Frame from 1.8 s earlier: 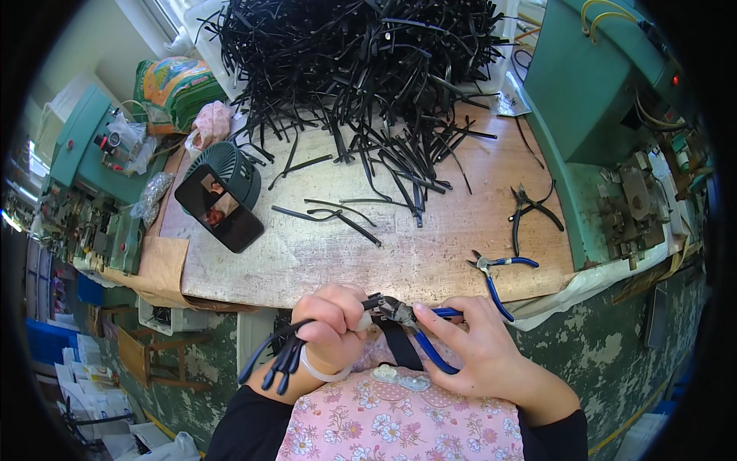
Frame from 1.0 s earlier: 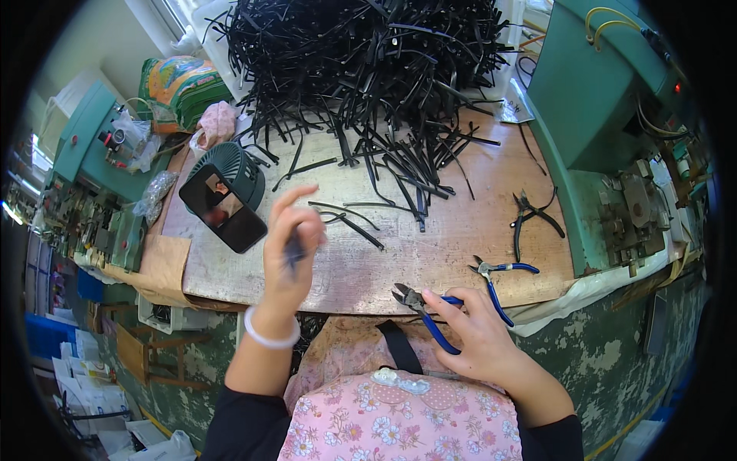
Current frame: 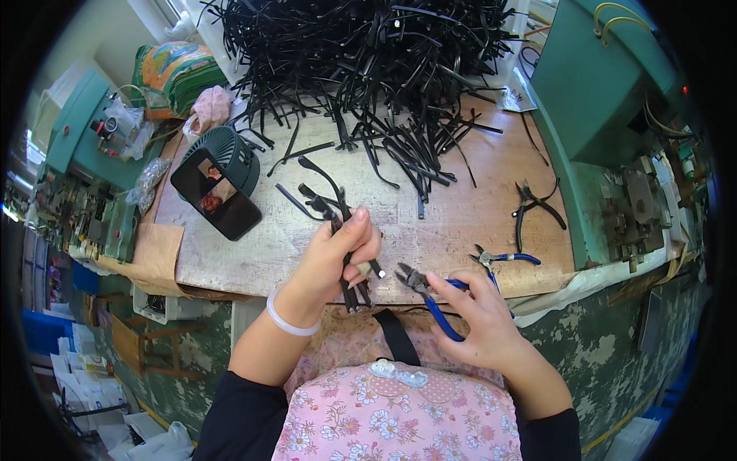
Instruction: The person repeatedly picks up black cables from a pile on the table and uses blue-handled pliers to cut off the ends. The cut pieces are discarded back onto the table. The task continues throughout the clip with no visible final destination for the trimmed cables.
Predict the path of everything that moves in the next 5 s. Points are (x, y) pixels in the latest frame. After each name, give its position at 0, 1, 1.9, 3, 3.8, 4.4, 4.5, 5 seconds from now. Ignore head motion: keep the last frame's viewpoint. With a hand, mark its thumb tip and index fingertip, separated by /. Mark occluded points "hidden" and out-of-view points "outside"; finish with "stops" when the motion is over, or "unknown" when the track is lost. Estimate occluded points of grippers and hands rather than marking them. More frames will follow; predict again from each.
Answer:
blue-handled cutting pliers: (430, 294) (421, 310) (416, 308) (430, 303) (416, 309) (402, 312) (403, 311) (402, 304)
bunch of black cable-like strips: (340, 240) (310, 289) (319, 277) (365, 246) (316, 251) (321, 328) (325, 334) (315, 321)
left hand: (361, 202)/(354, 247) (330, 258)/(340, 294) (331, 242)/(346, 278) (354, 247)/(360, 241) (330, 222)/(336, 268) (338, 309)/(350, 301) (344, 314)/(351, 300) (327, 301)/(344, 294)
right hand: (438, 331)/(428, 278) (438, 342)/(417, 294) (429, 349)/(416, 290) (437, 336)/(431, 283) (428, 343)/(413, 294) (404, 360)/(403, 287) (402, 360)/(401, 287) (405, 347)/(408, 276)

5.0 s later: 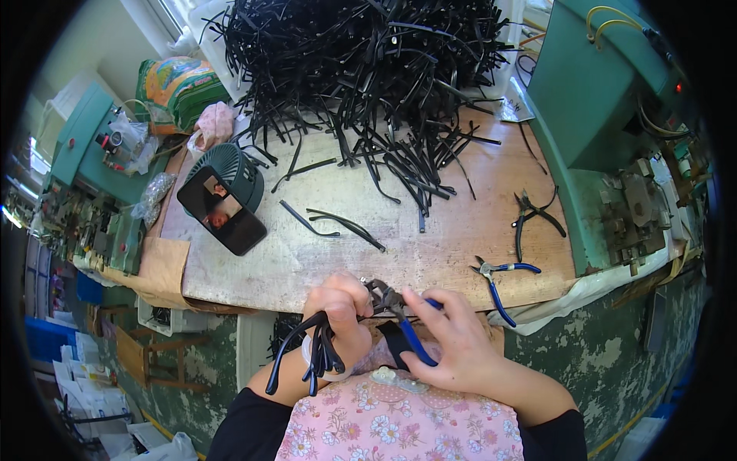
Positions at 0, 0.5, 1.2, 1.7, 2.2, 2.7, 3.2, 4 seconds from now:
blue-handled cutting pliers: (404, 315) (404, 313) (410, 310) (415, 315) (422, 318) (453, 297) (426, 313) (419, 321)
bunch of black cable-like strips: (320, 332) (323, 335) (308, 303) (317, 273) (361, 237) (345, 219) (335, 252) (306, 333)
left hand: (331, 312)/(348, 306) (335, 321)/(351, 312) (305, 274)/(334, 294) (314, 242)/(337, 281) (357, 232)/(373, 224) (355, 224)/(360, 210) (334, 220)/(354, 263) (285, 343)/(334, 321)
right hand: (408, 356)/(409, 287) (407, 357)/(403, 292) (417, 343)/(403, 293) (431, 356)/(411, 296) (425, 366)/(421, 293) (444, 345)/(450, 275) (431, 349)/(422, 298) (432, 354)/(413, 306)

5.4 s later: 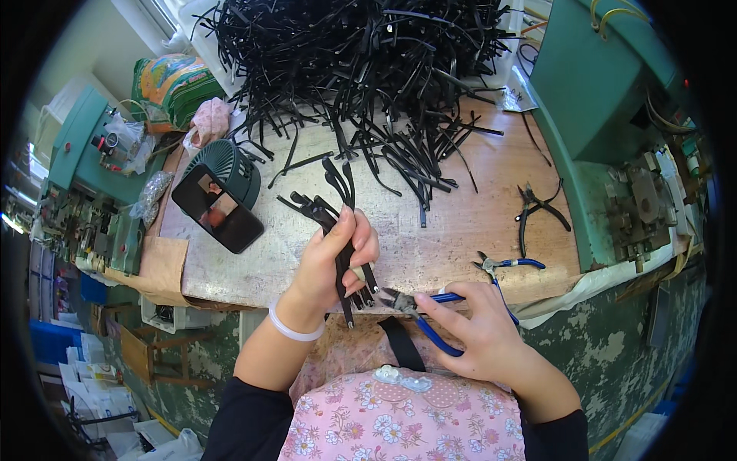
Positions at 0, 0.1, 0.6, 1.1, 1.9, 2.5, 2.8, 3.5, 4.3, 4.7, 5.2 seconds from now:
blue-handled cutting pliers: (420, 312) (417, 313) (427, 321) (427, 325) (416, 325) (422, 322) (430, 318) (427, 318) (470, 116) (410, 154) (436, 176)
bunch of black cable-like strips: (340, 240) (343, 244) (307, 310) (309, 290) (348, 220) (339, 248) (309, 317) (326, 261) (308, 140) (360, 167) (291, 183)
left hand: (341, 203)/(356, 245) (341, 207)/(357, 249) (283, 302)/(329, 302) (282, 269)/(329, 287) (344, 227)/(342, 219) (338, 217)/(352, 260) (285, 314)/(328, 304) (301, 227)/(338, 256) (306, 155)/(296, 151) (366, 170)/(360, 174) (307, 177)/(307, 180)
right hand: (436, 344)/(418, 299) (433, 344)/(414, 301) (441, 358)/(420, 312) (440, 362)/(424, 310) (430, 354)/(414, 308) (442, 349)/(417, 309) (446, 352)/(424, 305) (446, 348)/(442, 294) (468, 132)/(480, 120) (411, 169)/(426, 154) (420, 196)/(431, 174)

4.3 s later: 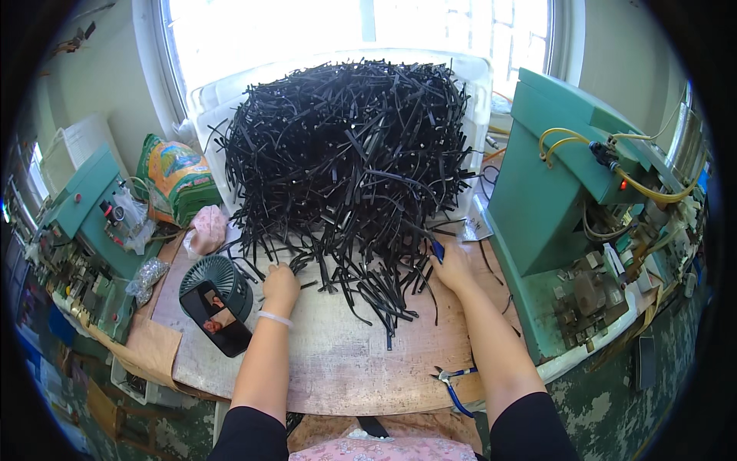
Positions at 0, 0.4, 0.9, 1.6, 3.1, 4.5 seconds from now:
blue-handled cutting pliers: (435, 245) (382, 284) (401, 308) (379, 309) (382, 422) (383, 425)
bunch of black cable-like strips: (295, 264) (339, 295) (284, 309) (348, 309) (317, 365) (291, 391)
left hand: (293, 277)/(284, 272) (344, 298)/(339, 300) (298, 306)/(297, 307) (354, 320)/(351, 316) (333, 369)/(332, 382) (308, 388)/(316, 402)
right hand: (433, 261)/(444, 248) (382, 298)/(395, 283) (388, 324)/(398, 305) (365, 322)/(374, 304) (399, 442)/(378, 410) (400, 447)/(377, 419)

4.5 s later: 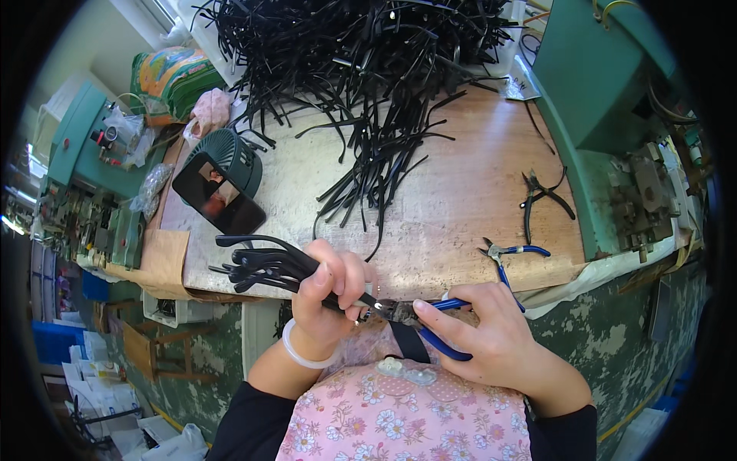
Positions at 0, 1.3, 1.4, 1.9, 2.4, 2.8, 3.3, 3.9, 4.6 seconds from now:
blue-handled cutting pliers: (421, 319) (450, 313) (467, 295) (426, 313) (433, 318) (432, 323) (433, 332) (437, 319) (426, 311)
bunch of black cable-like strips: (295, 272) (383, 235) (390, 233) (334, 228) (294, 320) (292, 292) (311, 262) (418, 182) (334, 232)
left hand: (317, 263)/(332, 287) (369, 228)/(397, 217) (379, 230)/(399, 212) (334, 207)/(350, 259) (284, 341)/(339, 324) (269, 285)/(329, 307) (284, 246)/(333, 292) (418, 194)/(397, 188) (342, 217)/(351, 257)
right hand: (441, 350)/(416, 310) (447, 359)/(450, 286) (454, 360)/(462, 274) (447, 342)/(424, 299) (454, 351)/(429, 304) (451, 362)/(425, 313) (441, 374)/(428, 318) (447, 351)/(432, 303) (445, 341)/(422, 300)

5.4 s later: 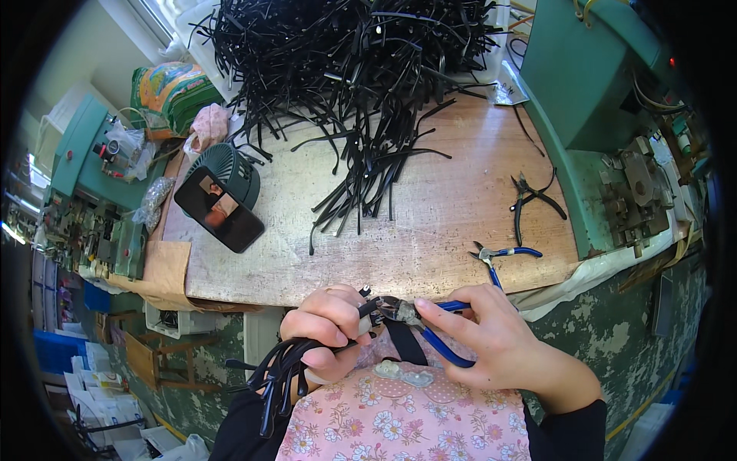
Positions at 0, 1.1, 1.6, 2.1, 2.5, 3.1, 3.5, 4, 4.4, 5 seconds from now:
blue-handled cutting pliers: (423, 322) (424, 330) (432, 316) (446, 312) (467, 268) (427, 260) (438, 233) (413, 311) (421, 307) (420, 315)
bunch of black cable-like strips: (297, 352) (293, 278) (305, 258) (402, 173) (339, 192) (357, 254) (365, 261) (331, 244) (311, 268) (304, 279)
left hand: (302, 370)/(337, 335) (278, 282)/(323, 305) (273, 233)/(309, 268) (391, 172)/(393, 165) (364, 179)/(366, 177) (367, 235)/(384, 231) (383, 238)/(398, 240) (332, 225)/(346, 265) (310, 254)/(339, 278) (296, 254)/(334, 282)
right hand: (445, 360)/(415, 307) (444, 367)/(417, 323) (446, 347)/(422, 304) (451, 344)/(439, 295) (450, 329)/(458, 251) (417, 291)/(424, 244) (418, 269)/(430, 235) (437, 338)/(410, 296) (445, 340)/(415, 297) (436, 348)/(414, 299)

